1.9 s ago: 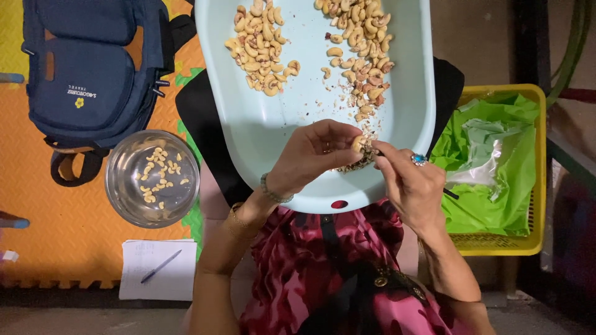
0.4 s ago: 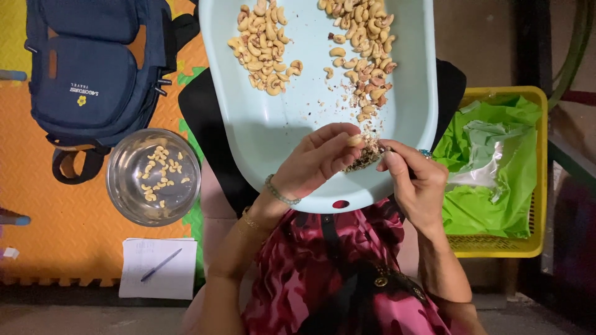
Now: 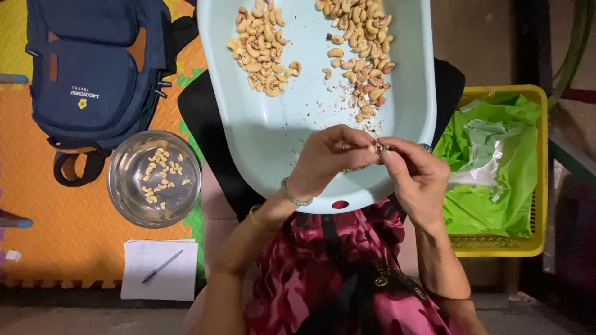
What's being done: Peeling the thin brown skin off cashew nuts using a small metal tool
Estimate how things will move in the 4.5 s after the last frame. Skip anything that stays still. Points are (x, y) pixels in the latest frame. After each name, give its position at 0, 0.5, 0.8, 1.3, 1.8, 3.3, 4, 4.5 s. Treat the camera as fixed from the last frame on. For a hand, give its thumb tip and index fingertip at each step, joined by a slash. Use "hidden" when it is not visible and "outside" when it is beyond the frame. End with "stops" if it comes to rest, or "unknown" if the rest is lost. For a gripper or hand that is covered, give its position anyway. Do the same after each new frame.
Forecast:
small metal peeling knife with black handle: (384, 149) (399, 142) (413, 141) (410, 140) (410, 139) (408, 134) (379, 153) (383, 153)
pale cashew nut: (373, 149) (375, 151) (179, 148) hidden hidden hidden hidden hidden
pale cashew nut: hidden hidden hidden hidden hidden (385, 145) (365, 135) (371, 133)
left hand: (367, 156)/(368, 147) (371, 159)/(369, 146) (184, 151)/(174, 146) (181, 122)/(181, 121) (376, 93)/(375, 90) (376, 153)/(386, 143) (353, 140)/(366, 121) (356, 139)/(367, 121)
right hand: (386, 151)/(381, 141) (395, 147)/(391, 143) (411, 148)/(406, 143) (409, 150)/(404, 143) (409, 149)/(403, 143) (392, 144)/(396, 137) (383, 157)/(376, 143) (386, 156)/(378, 142)

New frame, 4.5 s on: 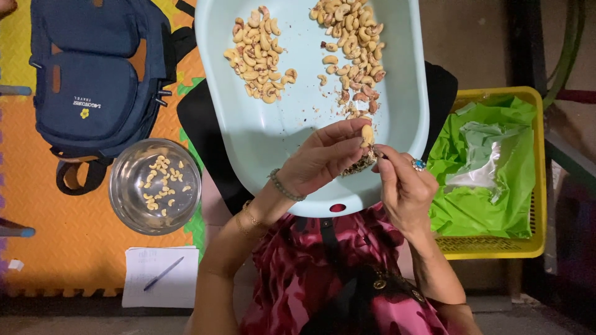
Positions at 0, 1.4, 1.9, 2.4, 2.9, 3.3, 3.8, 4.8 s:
small metal peeling knife with black handle: (380, 154) (392, 155) (375, 156) (407, 172) (395, 167) (393, 167) (398, 161) (413, 174)
pale cashew nut: (368, 135) (361, 142) (361, 140) (361, 148) (363, 150) (367, 148) (359, 158) (356, 145)
left hand: (353, 142)/(364, 123) (351, 143)/(362, 132) (350, 142)/(360, 128) (353, 150)/(361, 137) (352, 152)/(359, 138) (357, 167)/(366, 143) (355, 172)/(361, 152) (348, 160)/(361, 134)
right hand: (383, 157)/(375, 144) (392, 157)/(383, 142) (378, 159)/(372, 148) (380, 152)/(375, 143) (367, 161)/(372, 151) (369, 160)/(370, 159) (370, 157)/(372, 154) (380, 164)/(374, 157)

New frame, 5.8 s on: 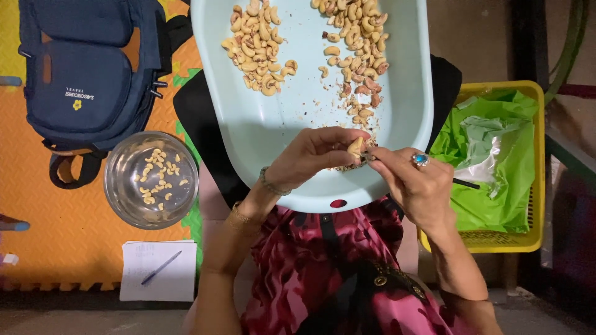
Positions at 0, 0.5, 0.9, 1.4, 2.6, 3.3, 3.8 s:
small metal peeling knife with black handle: (419, 171) (420, 171) (410, 167) (415, 170) (401, 160) (425, 170) (426, 173)
pale cashew nut: (356, 146) (356, 147) (356, 146) (357, 148) (368, 150) (369, 141) (369, 144)
left hand: (351, 162)/(363, 137) (347, 160)/(360, 138) (346, 157)/(361, 135) (345, 160)/(359, 138) (357, 151)/(373, 141) stops
right hand: (375, 159)/(372, 153) (381, 154)/(374, 148) (387, 155)/(379, 148) (380, 159)/(375, 151) (373, 155)/(379, 147) (395, 156)/(388, 145) (389, 157)/(384, 149)

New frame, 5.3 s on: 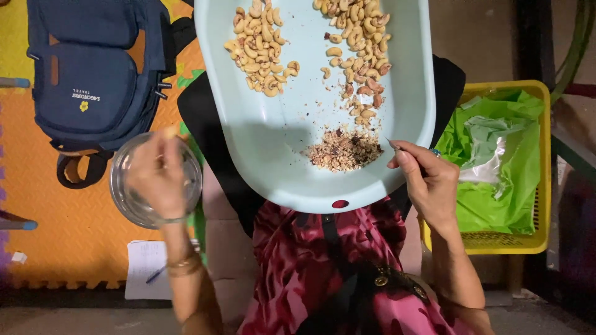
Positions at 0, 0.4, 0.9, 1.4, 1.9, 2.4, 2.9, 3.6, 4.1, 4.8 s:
small metal peeling knife with black handle: (397, 149) (398, 146) (398, 149) (392, 139) (383, 147) (383, 146) (386, 146) (381, 151) (414, 163) (418, 165)
cashew nut with brown skin patches: (333, 52) (333, 52) (347, 81) (360, 111) (368, 135) (368, 138) (365, 140) (365, 139) stops
left hand: (171, 133)/(167, 131) (159, 125)/(155, 116) (335, 57)/(342, 47) (354, 113)/(367, 100) (363, 149)/(373, 126) (363, 150)/(375, 128) (354, 153)/(370, 134) (359, 148)/(371, 127) (360, 146)/(369, 123) (354, 151)/(361, 130)
right hand: (402, 152)/(392, 143) (401, 154)/(397, 141) (401, 157)/(398, 143) (397, 145)/(388, 134) (384, 149)/(376, 138) (384, 149)/(378, 140) (391, 148)/(379, 140) (384, 152)/(374, 145) (382, 153)/(378, 145) (382, 148)/(376, 143)

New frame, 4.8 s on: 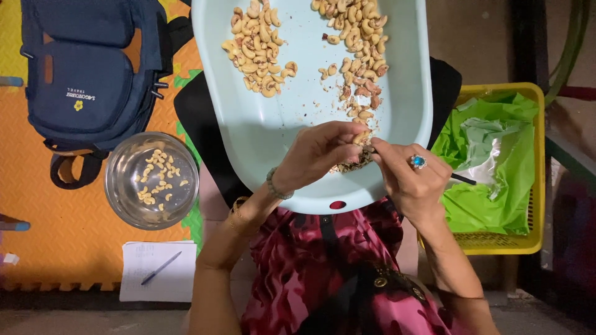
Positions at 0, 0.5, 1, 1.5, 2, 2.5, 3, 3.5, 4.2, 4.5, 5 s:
small metal peeling knife with black handle: (417, 165) (413, 165) (416, 169) (414, 167) (417, 170) (407, 168) (402, 167) (411, 167) stops
left hand: (354, 151)/(361, 130) (357, 155)/(365, 132) (353, 153)/(360, 132) (357, 160)/(364, 132) (356, 160)/(362, 134) (355, 160)/(365, 137) (356, 161)/(365, 139) (353, 158)/(360, 132) (352, 158)/(357, 137) (356, 160)/(362, 138) (358, 163)/(361, 139)
right hand: (382, 148)/(376, 143) (376, 154)/(372, 149) (380, 150)/(376, 145) (376, 155)/(374, 148) (380, 154)/(375, 145) (382, 153)/(375, 145) (378, 158)/(369, 154) (378, 157)/(374, 149) stops

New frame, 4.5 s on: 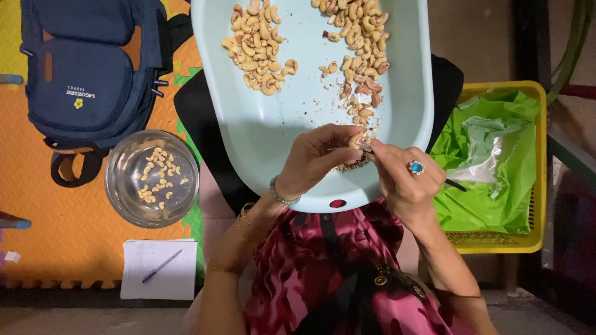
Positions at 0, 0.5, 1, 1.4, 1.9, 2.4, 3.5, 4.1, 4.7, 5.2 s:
small metal peeling knife with black handle: (412, 167) (411, 166) (413, 168) (409, 164) (411, 166) (412, 167) (414, 171) (420, 169) (382, 152) (394, 152)
cashew nut with brown skin patches: (358, 140) (359, 141) (358, 141) (357, 146) (358, 144) (358, 144) (358, 144) (359, 149) (359, 143) (366, 156)
left hand: (355, 157)/(361, 136) (357, 161)/(360, 137) (353, 160)/(357, 139) (355, 161)/(358, 140) (353, 159)/(358, 138) (352, 157)/(360, 139) (348, 158)/(358, 144) (352, 158)/(359, 154) (349, 149)/(360, 145) (364, 164)/(368, 146)
right hand: (377, 145)/(373, 145) (377, 149)/(374, 147) (378, 147)/(375, 144) (379, 147)/(376, 144) (387, 150)/(380, 139) (387, 151)/(380, 141) (377, 155)/(376, 149) (392, 147)/(387, 147) (384, 154)/(380, 143) (376, 159)/(380, 148)

